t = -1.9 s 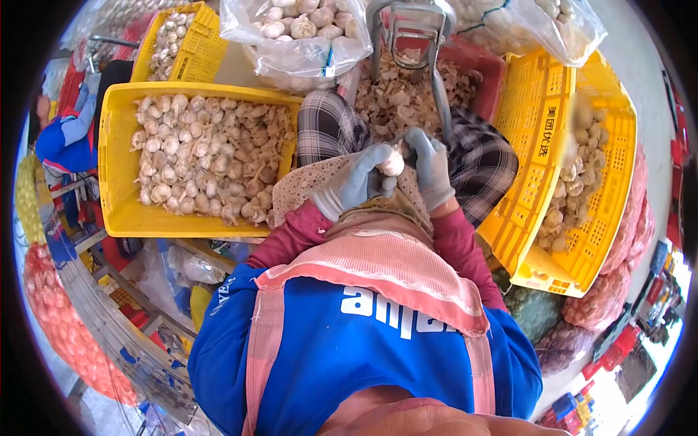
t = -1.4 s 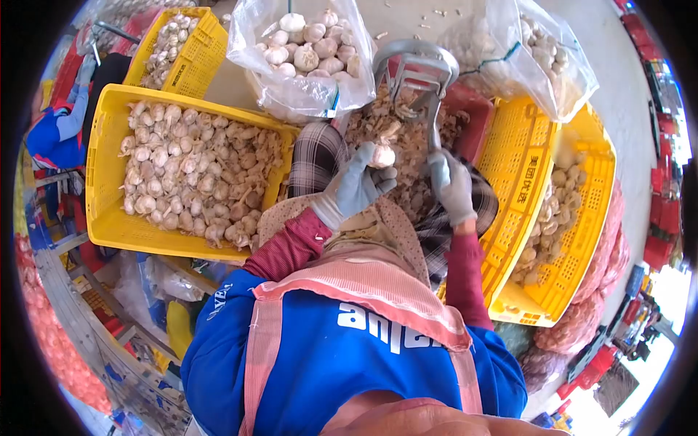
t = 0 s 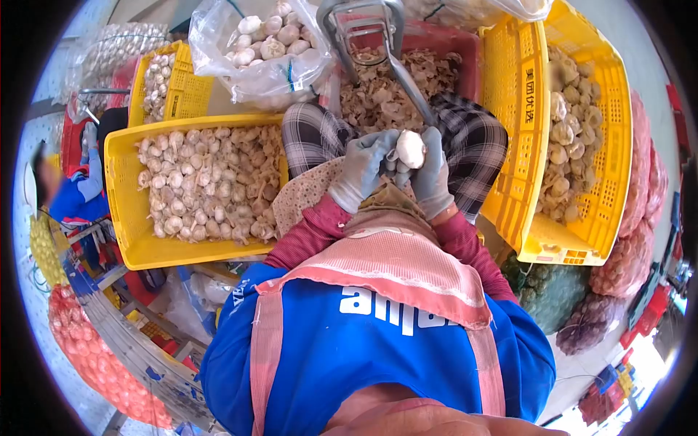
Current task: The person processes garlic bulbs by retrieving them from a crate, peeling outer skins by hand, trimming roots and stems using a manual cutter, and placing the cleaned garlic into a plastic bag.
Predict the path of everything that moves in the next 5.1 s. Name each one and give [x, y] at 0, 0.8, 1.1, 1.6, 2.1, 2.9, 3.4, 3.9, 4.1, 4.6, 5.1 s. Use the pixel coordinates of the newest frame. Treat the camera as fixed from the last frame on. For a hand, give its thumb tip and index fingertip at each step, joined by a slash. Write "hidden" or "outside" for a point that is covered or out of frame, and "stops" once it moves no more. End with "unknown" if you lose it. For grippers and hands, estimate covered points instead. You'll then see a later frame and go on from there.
white garlic bulb: [410, 148] [402, 153] [406, 151] [380, 140] [373, 138] [371, 81] [373, 86] hidden hidden hidden hidden
metal garlic cutter lever: [401, 74] [401, 74] [401, 74] [401, 74] [401, 74] [406, 76] [403, 70] [411, 65] [426, 56] [438, 62] [412, 63]
left hand: [391, 133]/[404, 137] [404, 157]/[404, 136] [401, 163]/[405, 139] [376, 140]/[377, 122] [370, 142]/[371, 113] [355, 84]/[375, 73] [354, 90]/[378, 81] [191, 120]/[191, 111] [251, 182]/[245, 176] [276, 183]/[262, 164] [251, 153]/[267, 142]
right hand: [434, 129]/[399, 155] [416, 137]/[403, 148] [422, 133]/[407, 138] [404, 166]/[399, 164] [406, 134]/[406, 130] [427, 105]/[413, 113] [404, 99]/[404, 94] [418, 95]/[413, 94] [422, 91]/[416, 89] [427, 95]/[420, 88] [414, 103]/[422, 81]

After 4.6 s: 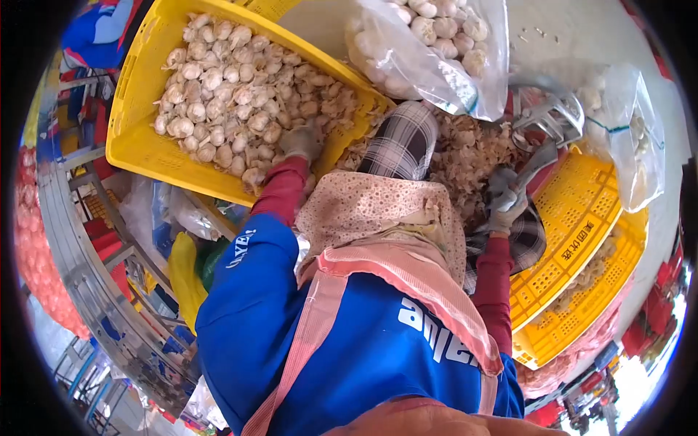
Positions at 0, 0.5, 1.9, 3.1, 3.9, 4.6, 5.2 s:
cream garlic bulb: hidden [362, 117] [492, 153] [489, 215] [482, 215] [473, 224] [497, 188]
metal garlic cutter lever: [540, 161] [530, 155] [542, 166] [521, 166] stops
left hand: [316, 145]/[312, 116] [354, 132]/[368, 125] [480, 131]/[496, 161] [494, 191]/[497, 194] [481, 218]/[494, 197] [480, 246]/[491, 218] [501, 187]/[494, 186]
right hand: [514, 180]/[511, 168] [508, 187]/[526, 176] [531, 217]/[517, 206] [511, 214]/[482, 204] [507, 203]/[498, 201] [497, 214]/[479, 208] [514, 201]/[512, 193]

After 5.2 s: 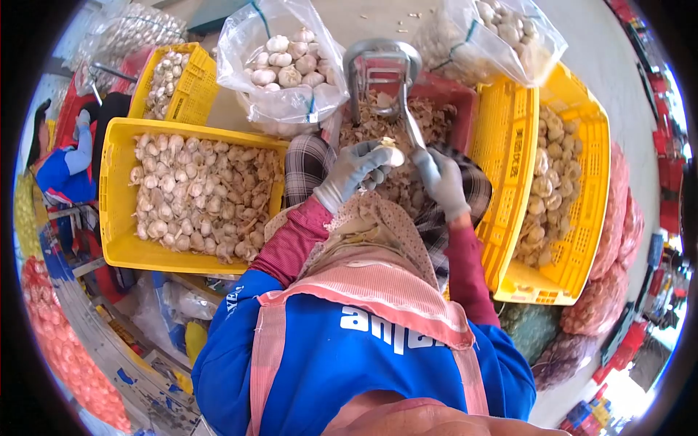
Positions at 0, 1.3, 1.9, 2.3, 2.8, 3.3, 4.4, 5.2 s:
pinkish garlic bulb: hidden hidden [246, 184] [363, 179] [375, 183] [372, 147] [397, 189] [394, 171]
metal garlic cutter lever: [410, 122] [426, 109] [419, 107] [409, 127] [409, 127] [413, 121] [406, 119] [406, 119]
left hand: [387, 150]/[390, 156] [242, 197]/[239, 188] [237, 188]/[247, 179] [347, 177]/[371, 172] [382, 189]/[381, 168] [365, 150]/[373, 136] [392, 174]/[399, 171] [392, 197]/[390, 181]
right hand: [418, 157]/[418, 153] [411, 152]/[413, 145] [409, 152]/[421, 136] [379, 186]/[373, 164] [391, 184]/[390, 177] [415, 151]/[412, 143] [417, 178]/[394, 185] [392, 180]/[393, 161]

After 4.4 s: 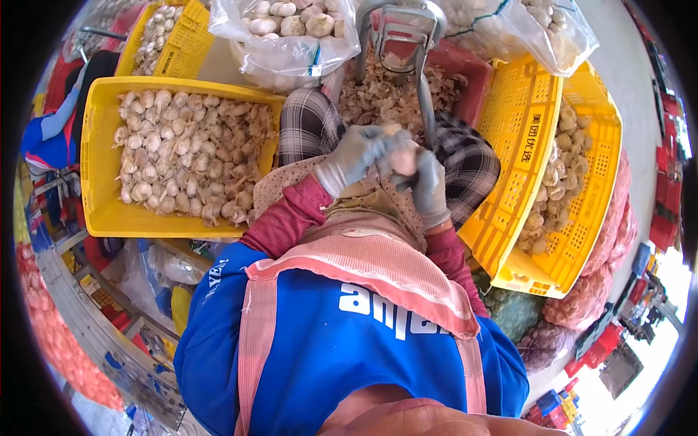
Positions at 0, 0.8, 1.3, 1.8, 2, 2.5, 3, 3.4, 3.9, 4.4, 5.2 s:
pinkish garlic bulb: [402, 157] [404, 139] hidden hidden hidden hidden hidden hidden hidden hidden hidden
white garlic bulb: hidden hidden hidden hidden hidden [351, 135] [384, 135] [376, 145] [371, 138] [384, 103] [409, 140]
left hand: [399, 141]/[406, 138] [395, 164]/[394, 147] [222, 138]/[225, 132] [250, 174]/[240, 157] [246, 166]/[236, 156] [351, 156]/[347, 113] [392, 149]/[383, 126] [383, 147]/[379, 133] [365, 128]/[365, 133] [379, 89]/[380, 100] [397, 141]/[399, 125]
right hand: [427, 148]/[399, 153] [402, 149]/[404, 128] [396, 124]/[388, 119] [374, 146]/[371, 143] [382, 141]/[377, 136] [365, 139]/[358, 118] [405, 132]/[401, 125] [394, 131]/[386, 144] [423, 145]/[436, 130] [455, 130]/[445, 118] [424, 145]/[403, 146]

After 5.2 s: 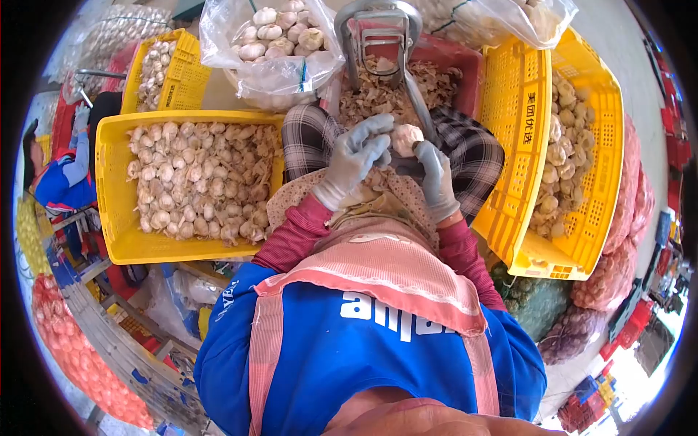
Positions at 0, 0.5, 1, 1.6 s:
white garlic bulb: [407, 140] [411, 164] [407, 167] [412, 170]
left hand: [394, 142]/[394, 126] [398, 141]/[401, 151] [406, 170]/[406, 165] [395, 151]/[404, 157]
right hand: [422, 142]/[403, 146] [430, 142]/[407, 157] [422, 146]/[404, 161] [420, 154]/[415, 164]

